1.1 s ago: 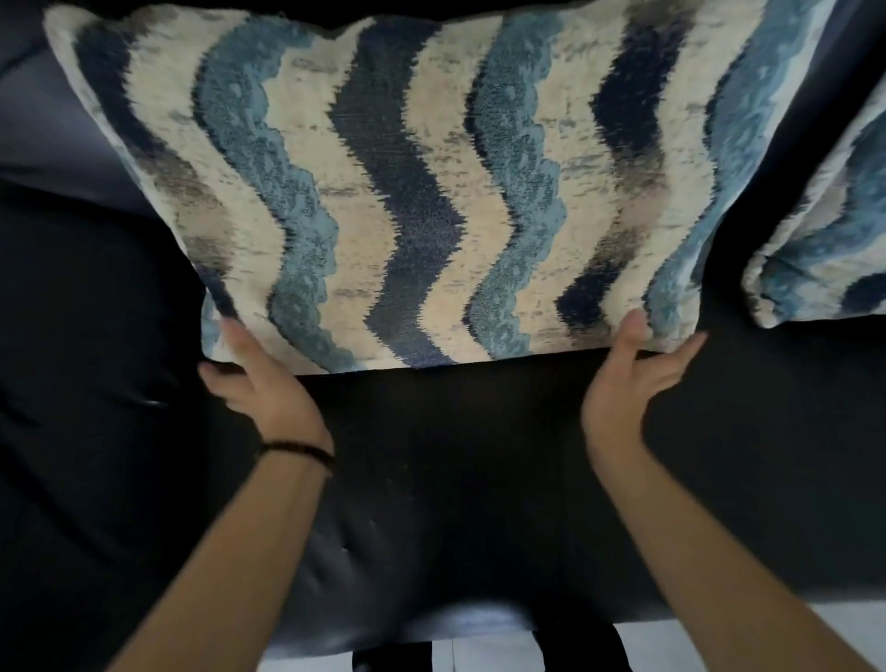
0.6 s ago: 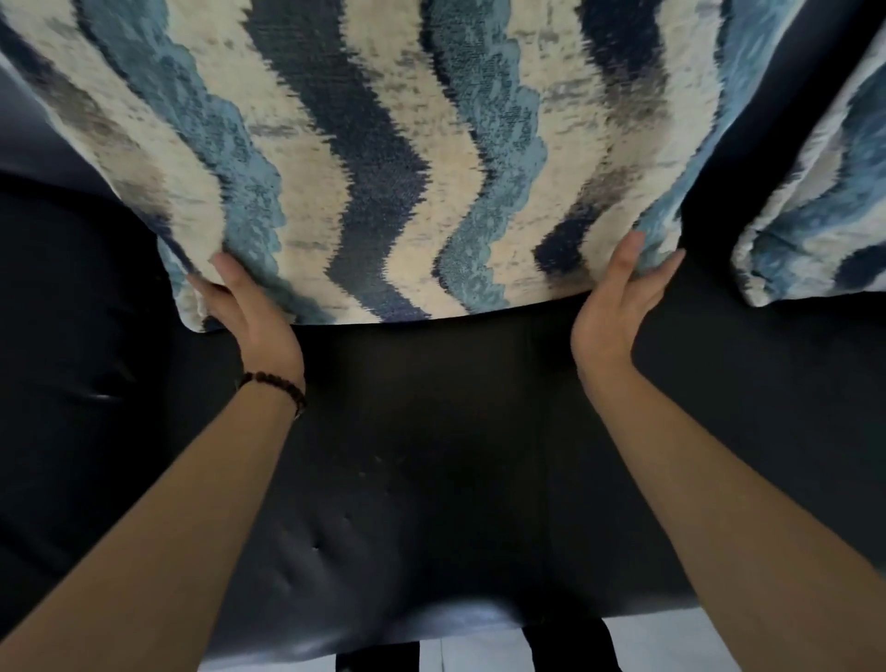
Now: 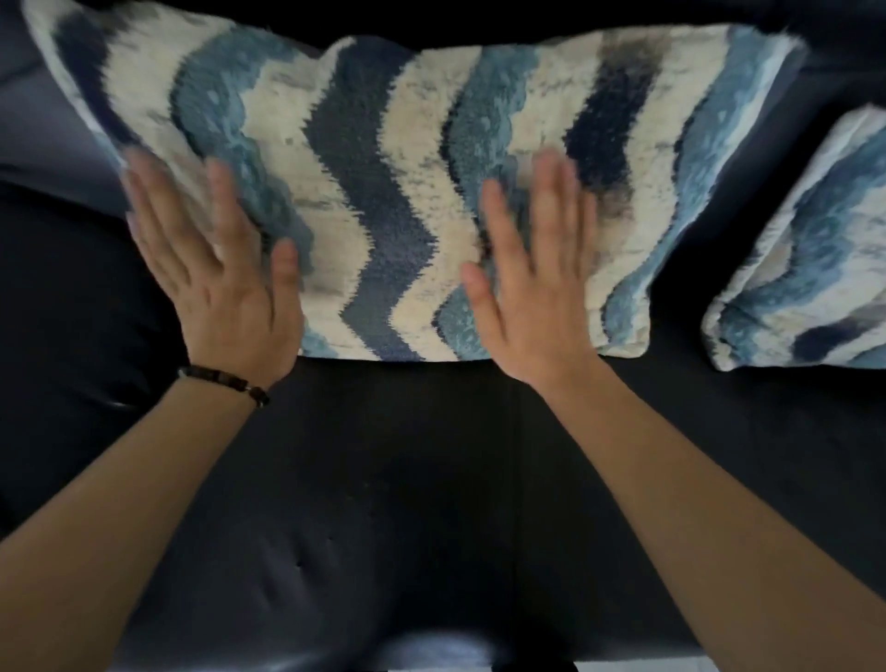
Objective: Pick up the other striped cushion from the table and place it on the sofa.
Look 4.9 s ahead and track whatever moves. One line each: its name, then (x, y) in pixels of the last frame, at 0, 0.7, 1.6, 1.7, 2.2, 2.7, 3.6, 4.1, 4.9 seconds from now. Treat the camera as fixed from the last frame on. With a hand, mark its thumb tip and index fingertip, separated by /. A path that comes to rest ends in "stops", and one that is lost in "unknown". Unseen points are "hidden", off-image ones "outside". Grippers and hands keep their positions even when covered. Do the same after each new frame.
blue and cream wavy-striped cushion: (413, 201) (419, 185) (441, 196) (439, 188) (458, 200) (440, 226) (390, 206) (363, 195) (422, 207)
left hand: (280, 234)/(197, 168) (296, 114)/(253, 27) (479, 186)/(456, 92) (477, 191)/(464, 95) (502, 288)/(489, 219) (518, 340)/(520, 283) (223, 284)/(195, 291) (219, 179)/(157, 120) (381, 320)/(292, 294)
right hand: (471, 246)/(506, 171) (579, 110)/(663, 16) (527, 180)/(567, 79) (591, 169)/(651, 62) (520, 264)/(563, 190) (553, 332)/(633, 275) (349, 296)/(321, 224) (293, 155)/(306, 49) (518, 297)/(613, 280)

